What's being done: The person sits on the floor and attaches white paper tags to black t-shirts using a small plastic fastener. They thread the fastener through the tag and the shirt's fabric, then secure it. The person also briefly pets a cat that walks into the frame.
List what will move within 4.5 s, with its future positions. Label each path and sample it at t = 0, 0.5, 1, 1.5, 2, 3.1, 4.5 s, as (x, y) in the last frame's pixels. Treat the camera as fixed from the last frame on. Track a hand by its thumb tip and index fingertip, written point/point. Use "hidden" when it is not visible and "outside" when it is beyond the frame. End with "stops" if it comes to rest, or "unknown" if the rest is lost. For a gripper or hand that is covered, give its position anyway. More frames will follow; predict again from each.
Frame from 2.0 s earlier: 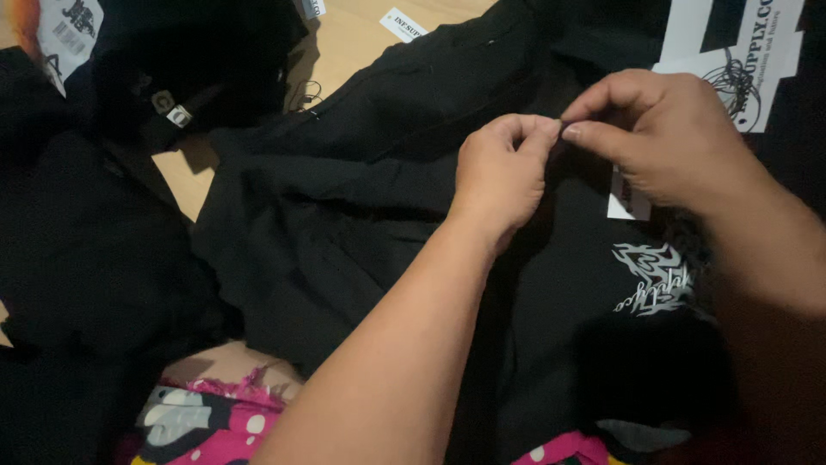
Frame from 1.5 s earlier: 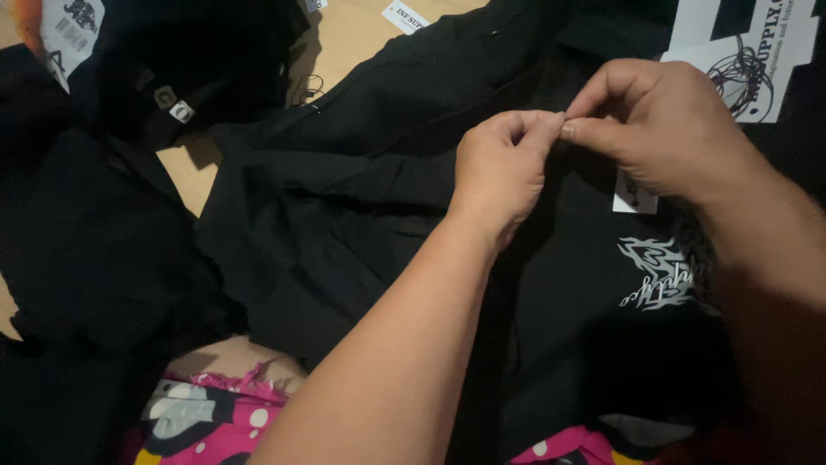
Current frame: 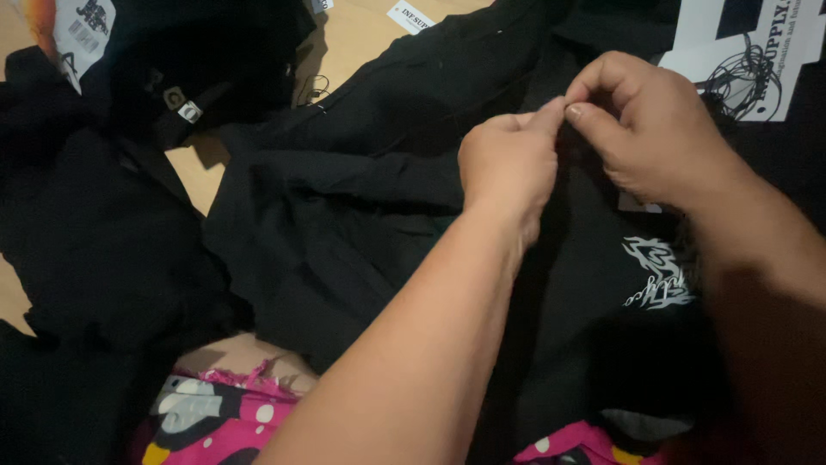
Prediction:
white paper hang tag: (638, 203) (640, 195) (639, 198) (638, 200) (637, 201) (617, 192) (622, 149)
black string tag fastener: (565, 105) (574, 115) (557, 122) (555, 125) (550, 128) (575, 99) (575, 168)
left hand: (560, 101)/(561, 146) (577, 113)/(567, 118) (553, 121)/(554, 118) (550, 121)/(548, 134) (544, 121)/(547, 131) (526, 114)/(572, 88) (544, 203)/(550, 181)
right hand: (578, 109)/(573, 107) (574, 113)/(568, 111) (561, 125)/(561, 122) (561, 128)/(554, 122) (567, 133)/(557, 130) (585, 108)/(582, 104) (553, 178)/(530, 194)

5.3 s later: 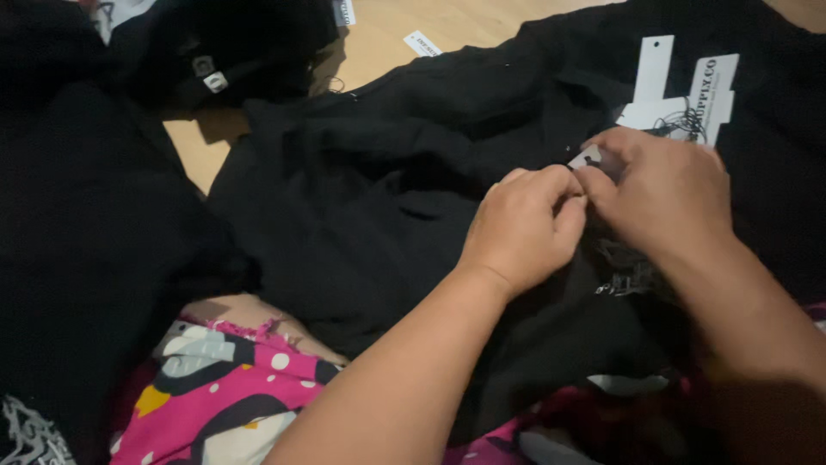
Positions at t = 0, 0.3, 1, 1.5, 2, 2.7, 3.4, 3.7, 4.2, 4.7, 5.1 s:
white paper hang tag: (589, 159) (558, 211) (531, 195) (530, 157) (536, 109) (511, 111) (507, 113) (508, 123) (512, 115) (508, 119) (517, 96)
left hand: (575, 204)/(567, 208) (533, 230)/(544, 215) (489, 165)/(505, 98) (491, 151)/(503, 89) (525, 111)/(528, 70) (489, 130)/(503, 114) (496, 126)/(497, 123) (483, 139)/(493, 134) (498, 116)/(504, 125) (469, 66)/(467, 58) (486, 72)/(484, 66)
right hand: (586, 170)/(588, 152) (554, 211)/(554, 171) (542, 161)/(538, 151) (557, 146)/(547, 124) (554, 110)/(533, 76) (533, 87)/(523, 58) (507, 97)/(512, 85) (529, 97)/(523, 73) (555, 61)/(551, 56) (502, 84)/(535, 60) (547, 50)/(546, 56)

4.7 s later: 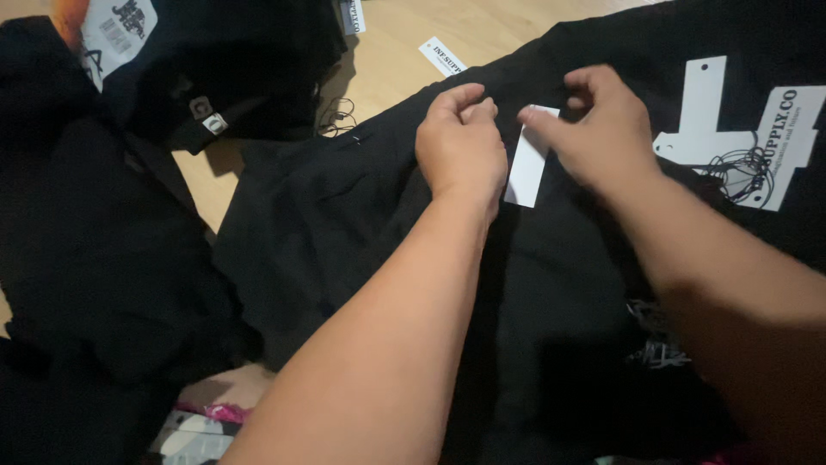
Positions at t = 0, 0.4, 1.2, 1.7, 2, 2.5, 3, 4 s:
white paper hang tag: (530, 156) (541, 130) (562, 183) hidden hidden hidden hidden (563, 180)
black string tag fastener: hidden hidden (565, 183) hidden hidden hidden (574, 203) (568, 187)
left hand: (485, 103)/(484, 90) (504, 114)/(504, 101) (559, 184)/(564, 162) (582, 182)/(589, 162) (575, 188)/(577, 176) (574, 211)/(572, 205) (566, 203)/(564, 213) (550, 179)/(558, 188)
right hand: (525, 117)/(565, 84) (579, 77)/(578, 83) (575, 193)/(573, 172) (593, 189)/(582, 165) (585, 199)/(579, 191) (586, 208)/(579, 194) (583, 207)/(581, 188) (573, 190)/(572, 192)

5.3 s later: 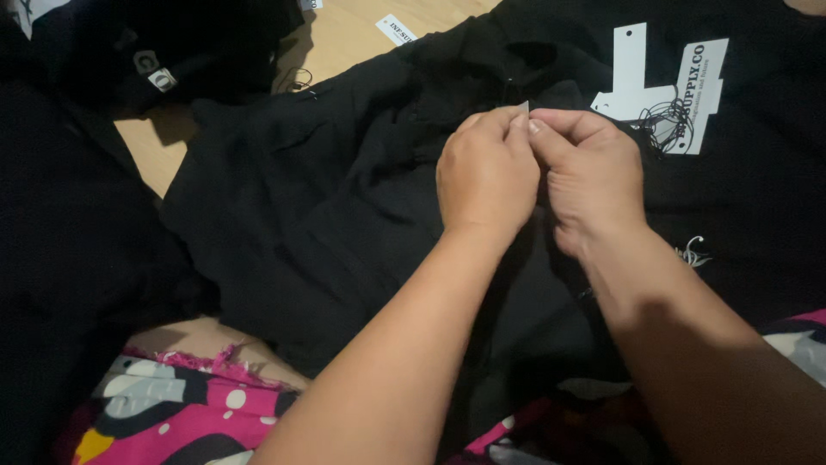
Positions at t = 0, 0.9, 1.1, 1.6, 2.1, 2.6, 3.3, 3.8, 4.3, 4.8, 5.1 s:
white paper hang tag: (523, 110) (509, 113) (506, 113) (498, 115) (505, 115) (524, 105) (513, 127) (523, 128) (523, 125) (520, 117) (521, 117)
black string tag fastener: hidden hidden hidden (513, 101) (511, 108) (537, 110) (520, 127) (530, 119) stops
left hand: (517, 116)/(523, 113) (536, 124)/(532, 121) (525, 123)/(523, 128) (529, 115)/(517, 128) (532, 119)/(521, 135) (541, 121)/(539, 126) (506, 130)/(514, 134) (518, 132)/(525, 140) (515, 127)/(522, 127) (508, 122)/(517, 119) (515, 117)/(523, 114)
right hand: (532, 122)/(535, 112) (547, 124)/(539, 117) (536, 123)/(531, 115) (527, 135)/(520, 117) (523, 131)/(528, 127) (547, 116)/(542, 102) (528, 126)/(527, 131) (531, 121)/(533, 125) (533, 120)/(533, 121) stops

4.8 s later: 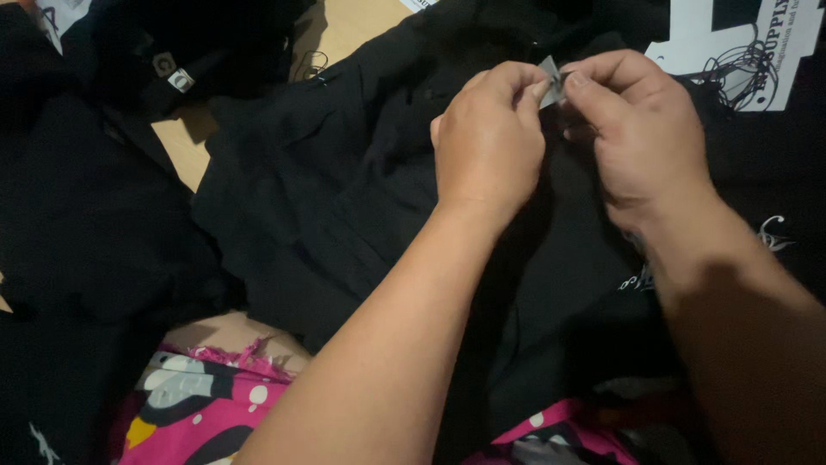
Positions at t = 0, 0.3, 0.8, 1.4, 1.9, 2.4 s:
white paper hang tag: (550, 84) (550, 84) (551, 65) (543, 90) (541, 64) (541, 93)
left hand: (535, 91)/(547, 86) (543, 84)/(553, 80) (547, 72)/(556, 67) (561, 83)/(569, 77) (554, 69)/(548, 75) (545, 67)/(553, 85)

